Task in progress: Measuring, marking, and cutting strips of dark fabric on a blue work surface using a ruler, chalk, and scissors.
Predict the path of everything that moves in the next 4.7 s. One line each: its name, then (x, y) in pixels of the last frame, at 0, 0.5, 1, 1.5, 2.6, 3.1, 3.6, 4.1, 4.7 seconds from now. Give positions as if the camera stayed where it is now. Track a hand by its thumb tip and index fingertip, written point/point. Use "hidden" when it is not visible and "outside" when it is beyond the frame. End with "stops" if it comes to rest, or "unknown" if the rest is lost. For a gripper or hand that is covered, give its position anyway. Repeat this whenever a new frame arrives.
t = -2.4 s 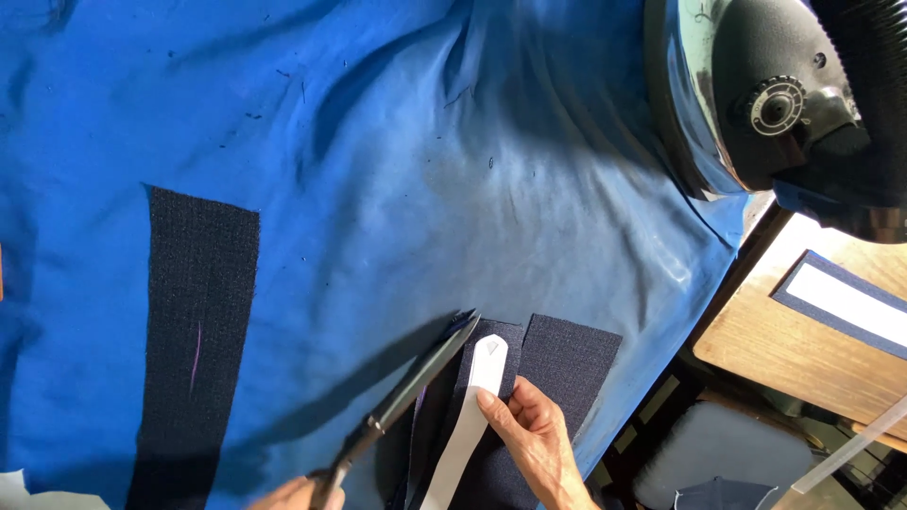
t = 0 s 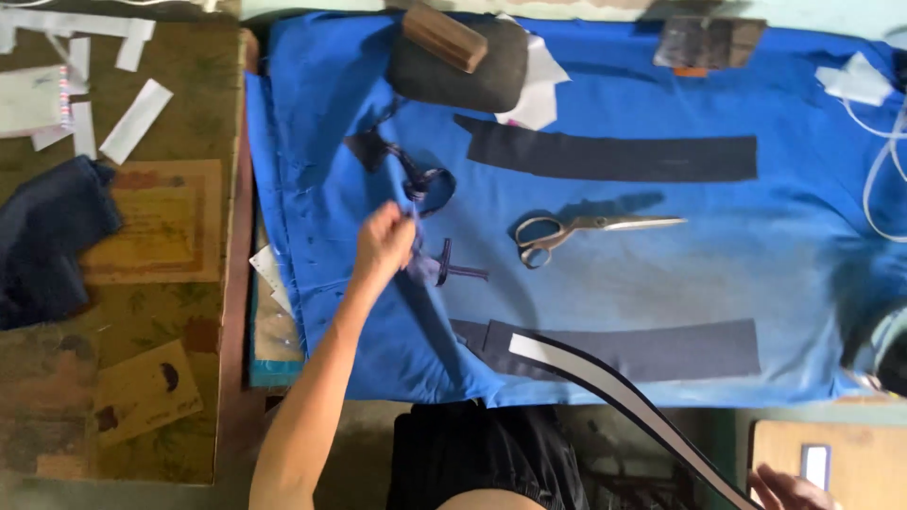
dark strip with white interfacing: (638, 407) (677, 464) (716, 457) (860, 439) (785, 158) stops
dark navy fabric strip: (638, 350) (638, 350) (638, 350) (638, 350) (638, 350) (566, 359) (632, 308) (632, 278) (617, 292)
bunch of dark fabric scraps: (422, 213) (433, 187) stops
black steam iron: (882, 351) (882, 351) (882, 351) (882, 351) (882, 351) outside (837, 302) (823, 299) (823, 299)
left hand: (412, 220)/(404, 235) (341, 364)/(306, 378) (302, 366)/(280, 353) (655, 393)/(646, 388) (652, 292)/(653, 281) (702, 351)/(701, 342) (750, 274)/(732, 270) (686, 218)/(656, 202) (506, 325)/(497, 343)
right hand: outside/(781, 482) outside outside outside outside outside (831, 272)/(856, 274) (687, 338)/(690, 342) (645, 293)/(663, 264)

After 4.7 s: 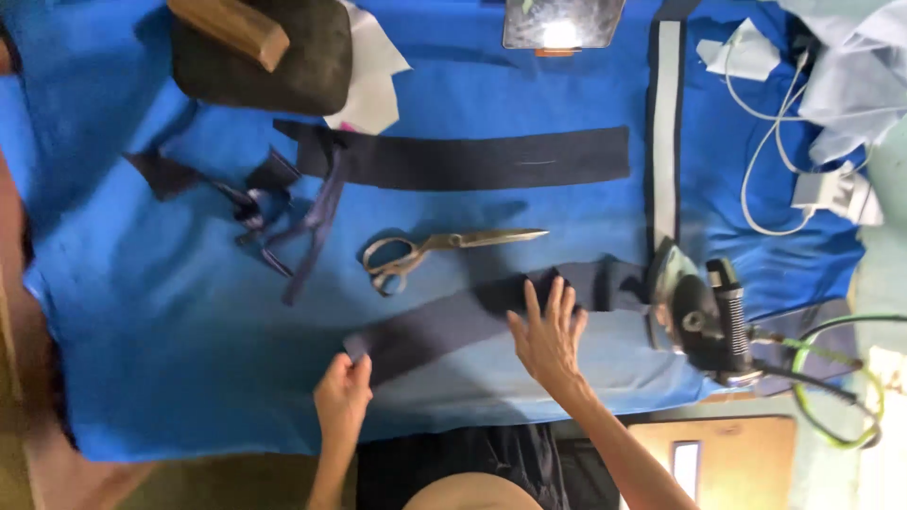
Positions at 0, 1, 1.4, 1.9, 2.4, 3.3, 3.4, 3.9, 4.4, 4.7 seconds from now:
dark navy fabric strip: (489, 312) (513, 300) stops
dark fabric strip with notched end: (461, 163) (461, 163) (461, 180) (466, 168) (474, 181) stops
bunch of dark fabric scraps: (262, 213) (235, 202) (234, 190) (228, 184) (218, 185) (201, 186) stops
pink tailor's chalk: (346, 126) (340, 136) (362, 150) (357, 136) (462, 429) outside outside (445, 462) (391, 423) (387, 411)
clear straight ruler: outside outside outside outside outside outside outside (422, 358) (421, 339) (425, 340)
left hand: (365, 362)/(357, 382) (229, 221)/(227, 205) (213, 213)/(208, 199) (207, 203)/(198, 191) (384, 308)/(385, 298) outside outside (386, 390)/(383, 360) (380, 352)/(430, 340) (383, 355)/(446, 339)
right hand: (513, 315)/(531, 283) (336, 131)/(353, 151) (355, 166)/(371, 160) (342, 147)/(353, 147) (470, 423)/(463, 423) outside outside (445, 459)/(433, 471) (387, 430)/(391, 416) (383, 418)/(389, 407)

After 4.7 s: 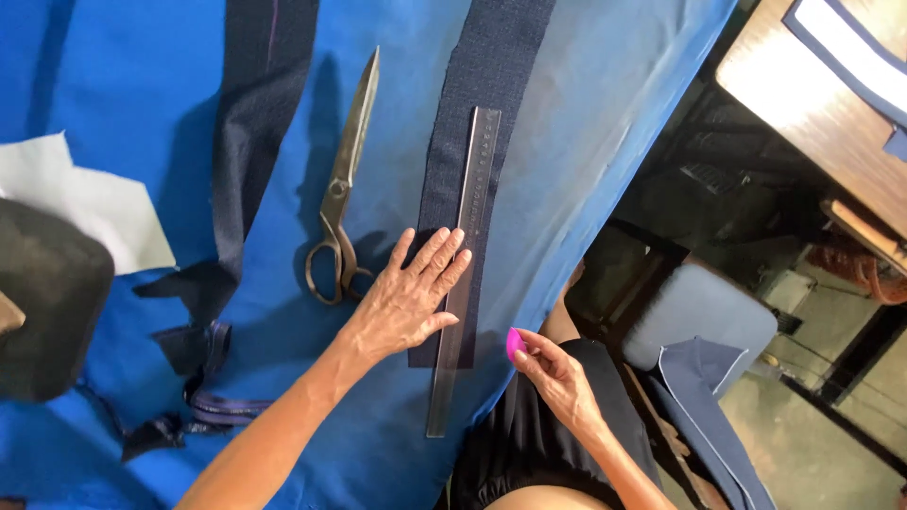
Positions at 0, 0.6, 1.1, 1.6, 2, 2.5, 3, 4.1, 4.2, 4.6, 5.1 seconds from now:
pink tailor's chalk: (514, 341) (512, 324) (509, 296) (504, 227) (500, 208) (474, 314) (488, 336) (450, 223) (452, 219) (463, 204) (464, 193)
clear straight ruler: (462, 269) (466, 263) (470, 270) (473, 268) (471, 263) (470, 247) (470, 253) (469, 260) (469, 258) (471, 257) (470, 242)
left hand: (454, 319)/(471, 251) (460, 317)/(475, 247) (463, 317)/(479, 248) (469, 320)/(481, 248) (470, 317)/(481, 245) (462, 313)/(478, 244) (457, 304)/(461, 275) (446, 239)/(448, 222) (449, 236)/(450, 218) (461, 221)/(464, 201) (462, 221)/(465, 201)
right hand: (516, 355)/(513, 334) (518, 338)/(516, 316) (515, 310)/(515, 289) (503, 240)/(509, 220) (502, 221)/(506, 205) (475, 333)/(472, 312) (496, 339)/(482, 327) (459, 343)/(465, 260) stops

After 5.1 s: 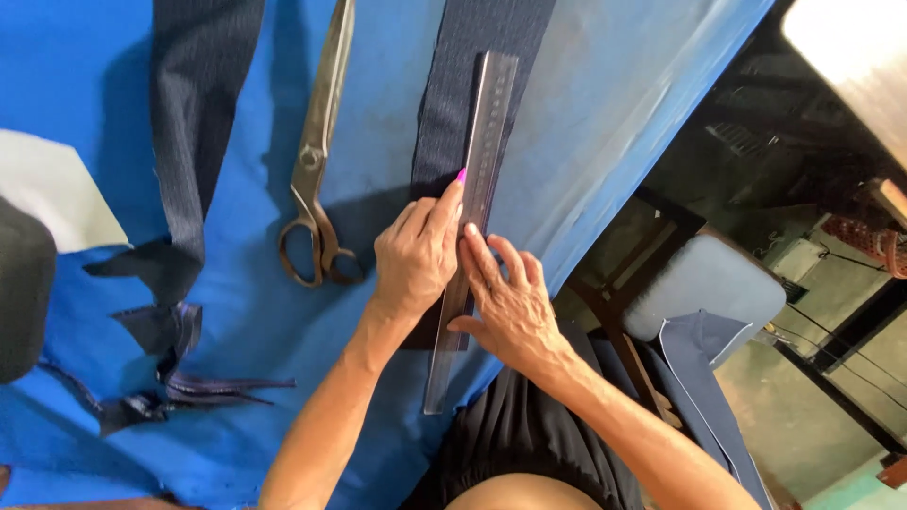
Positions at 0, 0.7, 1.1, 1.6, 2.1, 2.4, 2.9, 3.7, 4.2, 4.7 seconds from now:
pink tailor's chalk: (461, 176) (461, 170) (462, 168) (423, 371) (378, 306) (396, 266) (413, 191) (431, 155) stops
clear straight ruler: (466, 234) (466, 244) (464, 245) (466, 244) (438, 250) (437, 254) (436, 251) stops
left hand: (458, 209)/(461, 186) (457, 201)/(462, 176) (460, 203)/(466, 178) (414, 388)/(421, 371) (368, 326)/(369, 304) (392, 286)/(390, 262) (410, 218)/(409, 190) (426, 186)/(427, 159) stops
right hand: (452, 332)/(460, 244) (454, 335)/(460, 248) (453, 333)/(464, 253) (458, 329)/(462, 245) (433, 326)/(434, 240) stops

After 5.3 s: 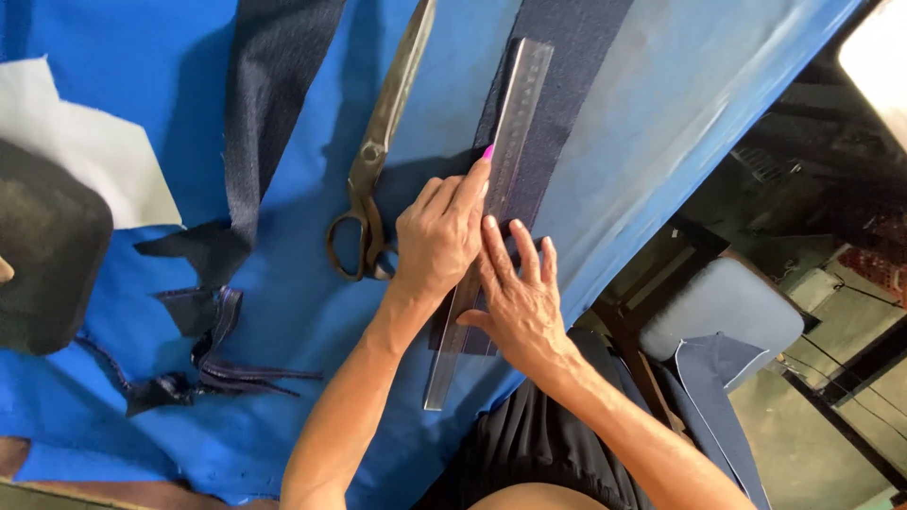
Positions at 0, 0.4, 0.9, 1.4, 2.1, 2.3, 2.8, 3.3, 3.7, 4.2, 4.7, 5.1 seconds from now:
pink tailor's chalk: (488, 153) (487, 153) (490, 151) (486, 155) (419, 387) (432, 378) (546, 303) (631, 262) (642, 288) (654, 314) (639, 275) (584, 195)
clear straight ruler: (483, 224) (485, 220) (478, 247) (479, 239) (487, 244) (464, 280) (461, 278) (453, 361) (460, 350) (456, 357) (457, 378) (458, 368)
left hand: (483, 184)/(487, 160) (482, 183)/(485, 159) (481, 184)/(488, 158) (477, 188)/(486, 164) (407, 406)/(418, 392) (419, 397)/(421, 382) (449, 395)/(420, 394) (451, 420)/(421, 422) (452, 403)/(435, 396) (451, 400)/(435, 395) (453, 413)/(435, 409) (522, 292)/(524, 264)
right hand: (459, 327)/(474, 238) (457, 323)/(475, 237) (461, 324)/(473, 237) (464, 324)/(472, 238) (468, 326)/(480, 241) (436, 387)/(439, 346) (556, 293)/(533, 281) (613, 227)/(584, 219) (611, 272)/(610, 250) (656, 311)/(657, 288) (639, 274)/(644, 241) (587, 192)/(588, 165)

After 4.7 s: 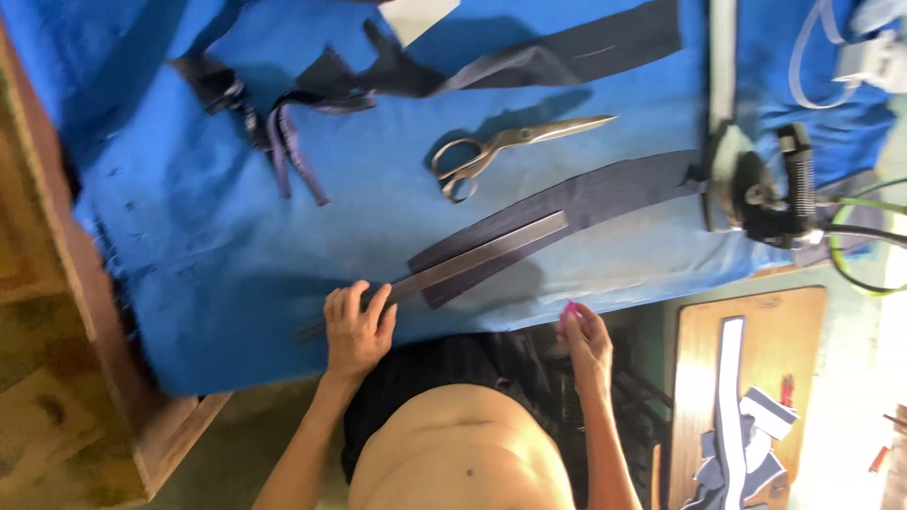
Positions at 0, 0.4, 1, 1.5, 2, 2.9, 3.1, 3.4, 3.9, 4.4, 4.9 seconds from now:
large metal tailor's scissors: (513, 139) (513, 139) (513, 139) (513, 139) (513, 139) (509, 139) (452, 151) (381, 251) (342, 344) (361, 348) (360, 350)
pink tailor's chalk: (571, 310) (592, 240) (579, 212) (634, 227) (646, 128) (641, 139) (641, 139) (641, 139) hidden hidden hidden
clear straight ruler: (437, 275) (432, 275) (431, 276) (434, 271) (405, 268) (298, 164) stops
left hand: (393, 304)/(390, 287) (509, 268)/(535, 248) (528, 255)/(542, 227) (493, 256)/(489, 241) (409, 270)/(401, 273) (456, 172)/(470, 154) (426, 193)/(402, 186) (354, 279)/(330, 293) (299, 375)/(279, 389) (326, 379)/(310, 394) (324, 380)/(309, 395)
right hand: (569, 312)/(576, 304) (587, 245)/(596, 235) (577, 219)/(581, 210) (632, 232)/(633, 225) (650, 132)/(657, 123) (464, 340)/(450, 338) (441, 352)/(429, 348) (434, 341)/(424, 345) (436, 330)/(423, 325) (437, 314)/(429, 311) (436, 314)/(428, 312)

